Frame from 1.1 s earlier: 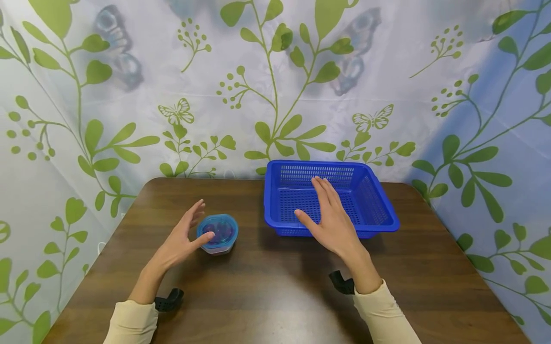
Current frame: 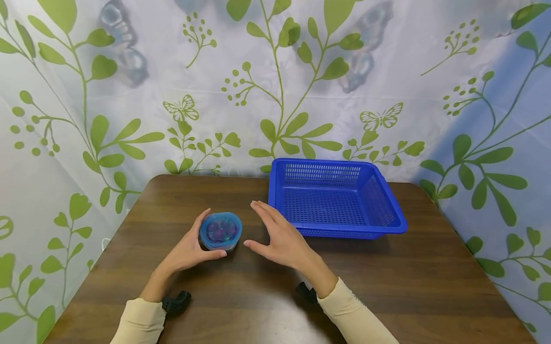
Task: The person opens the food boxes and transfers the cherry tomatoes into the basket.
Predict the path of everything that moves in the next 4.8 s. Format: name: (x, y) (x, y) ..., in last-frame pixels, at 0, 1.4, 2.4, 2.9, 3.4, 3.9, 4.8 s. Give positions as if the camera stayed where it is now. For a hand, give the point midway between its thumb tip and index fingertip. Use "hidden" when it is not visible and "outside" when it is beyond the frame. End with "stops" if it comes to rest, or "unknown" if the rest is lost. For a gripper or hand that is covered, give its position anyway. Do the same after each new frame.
blue plastic lid: (220, 230) (219, 230) (219, 230) (220, 228) (220, 226) (220, 224) (223, 220)
right hand: (252, 225) (230, 240) (229, 242) (230, 243) (230, 241) (230, 238) (234, 232)

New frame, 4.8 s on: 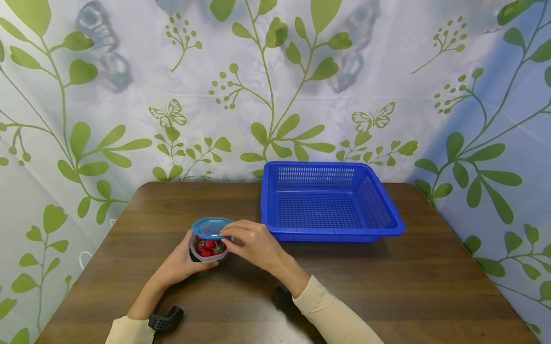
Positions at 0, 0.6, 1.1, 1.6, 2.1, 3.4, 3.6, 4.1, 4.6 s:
blue plastic lid: (213, 227) (219, 223) (226, 224) (225, 238) (227, 255) (239, 289) (242, 291) (245, 298) (246, 300)
left hand: (214, 245) (213, 246) (214, 248) (215, 254) stops
right hand: (225, 240) (233, 235) (241, 237) (242, 254) (244, 271) (259, 303) (261, 304) (265, 312) (262, 314)

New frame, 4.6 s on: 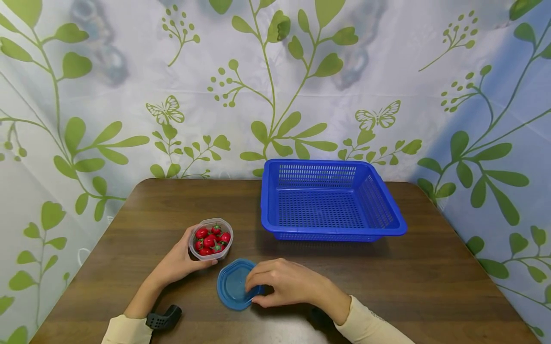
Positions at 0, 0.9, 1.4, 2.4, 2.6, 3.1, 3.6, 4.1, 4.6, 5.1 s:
red cherry tomato: (209, 242) (209, 242) (209, 242) (209, 242) (209, 244) (208, 243) (207, 245) (207, 242) (217, 229) (244, 206)
right hand: (254, 298) (238, 273) (230, 261) (211, 246) (210, 245) (208, 245) (208, 248) (207, 246) (217, 232) (245, 210)

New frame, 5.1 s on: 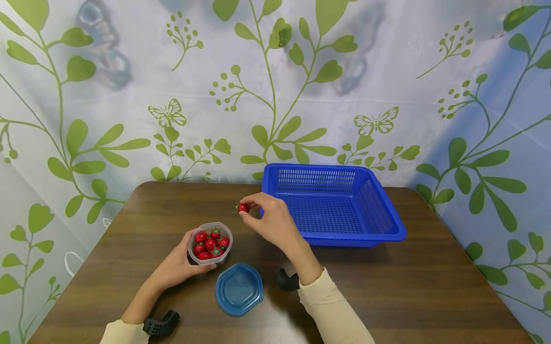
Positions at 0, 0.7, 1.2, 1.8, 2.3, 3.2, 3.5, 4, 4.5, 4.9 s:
red cherry tomato: (244, 207) (285, 189) (313, 185) (327, 191) (322, 197) (277, 206) stops
right hand: (244, 211) (288, 190) (316, 186) (331, 190) (330, 192) (306, 185) (288, 189) (258, 202) (234, 219) (221, 231)

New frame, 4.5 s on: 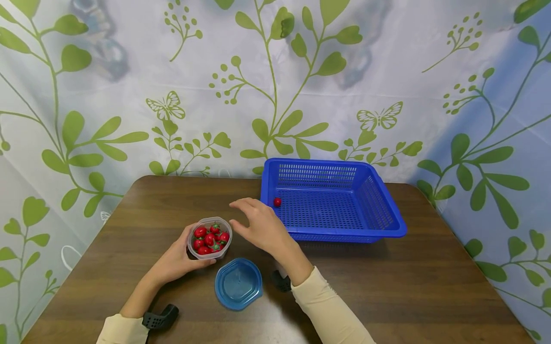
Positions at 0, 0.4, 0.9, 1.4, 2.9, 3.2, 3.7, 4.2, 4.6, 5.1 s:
red cherry tomato: (209, 239) (209, 239) (209, 239) (209, 240) (211, 240) (217, 233) (248, 212) (279, 197) (301, 193) (319, 192)
right hand: (233, 215) (220, 227) (212, 242) (212, 246) (218, 234) (226, 226) (250, 207) (285, 191) (308, 185) (327, 184)

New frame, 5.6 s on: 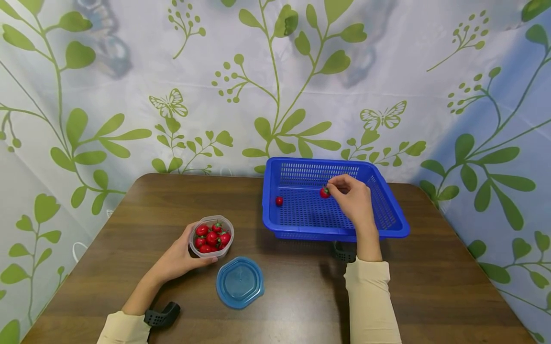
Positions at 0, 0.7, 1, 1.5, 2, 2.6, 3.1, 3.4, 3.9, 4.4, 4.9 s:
red cherry tomato: (325, 192) (306, 214) stops
right hand: (333, 184) (322, 184) (311, 185) (285, 192) (260, 202) (238, 218) (225, 229) (219, 237) (216, 242) (216, 241) (216, 236)

